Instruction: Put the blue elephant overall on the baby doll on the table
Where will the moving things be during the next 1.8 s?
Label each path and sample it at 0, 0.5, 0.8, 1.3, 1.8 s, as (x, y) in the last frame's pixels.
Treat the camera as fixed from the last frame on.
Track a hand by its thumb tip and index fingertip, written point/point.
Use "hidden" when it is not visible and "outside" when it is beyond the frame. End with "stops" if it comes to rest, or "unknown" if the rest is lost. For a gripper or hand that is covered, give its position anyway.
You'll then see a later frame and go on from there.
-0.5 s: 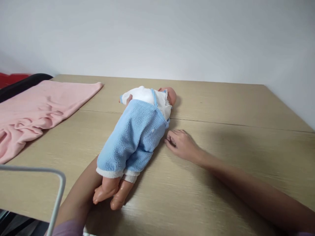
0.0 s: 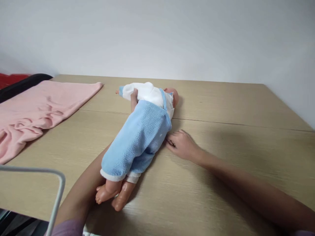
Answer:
baby doll in white top: hidden (158, 122) (167, 125) (170, 132) (172, 135)
blue fleece overall: hidden (148, 144) (160, 151) (164, 157) (167, 160)
right hand: (167, 142)/(171, 146) (178, 140)/(181, 141) (186, 135)/(188, 135) (196, 131)/(192, 132) (198, 126)/(195, 128)

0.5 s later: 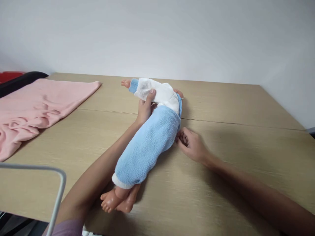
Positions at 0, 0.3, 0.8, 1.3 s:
baby doll in white top: (157, 121) (166, 124) (170, 131) (172, 134)
blue fleece overall: (148, 143) (160, 150) (164, 156) (166, 158)
left hand: (158, 89)/(165, 91) (170, 96)/(168, 98) (183, 106)/(179, 105) (188, 114)/(182, 111)
right hand: (178, 139)/(180, 140) (185, 134)/(187, 134) (195, 130)/(192, 131) (197, 125)/(194, 127)

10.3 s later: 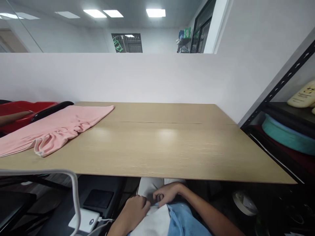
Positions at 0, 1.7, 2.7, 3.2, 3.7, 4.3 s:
blue fleece overall: (186, 223) (187, 224) hidden hidden (189, 223) (198, 222)
left hand: (149, 199)/(147, 209) (151, 208)/(151, 207) (151, 200)/(150, 208) (151, 199)/(150, 209) stops
right hand: (156, 214)/(155, 205) (192, 197)/(190, 202) unknown

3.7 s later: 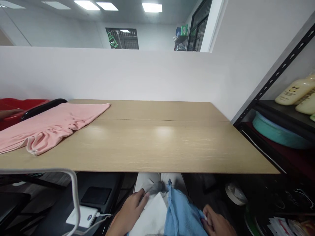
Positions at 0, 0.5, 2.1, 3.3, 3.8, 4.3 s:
blue fleece overall: (185, 215) (193, 213) (193, 214) hidden (171, 177) (187, 181)
left hand: (148, 193)/(147, 201) (148, 192)/(147, 200) (145, 191)/(146, 195) (144, 190)/(144, 198) (142, 190)/(142, 199) (140, 191)/(140, 200)
right hand: (204, 219)/(203, 221) (213, 200)/(210, 199) (199, 199)/(198, 202) unknown

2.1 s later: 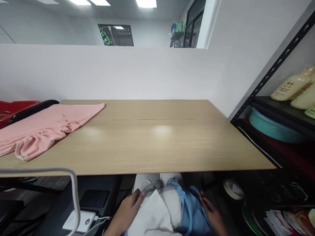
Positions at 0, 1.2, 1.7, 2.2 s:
baby doll in white top: (158, 211) (157, 216) (155, 216) (154, 218)
blue fleece overall: (193, 211) hidden (170, 176) (186, 179)
left hand: (143, 192)/(145, 195) (142, 191)/(143, 199) (141, 192)/(141, 200) (139, 192)/(139, 201)

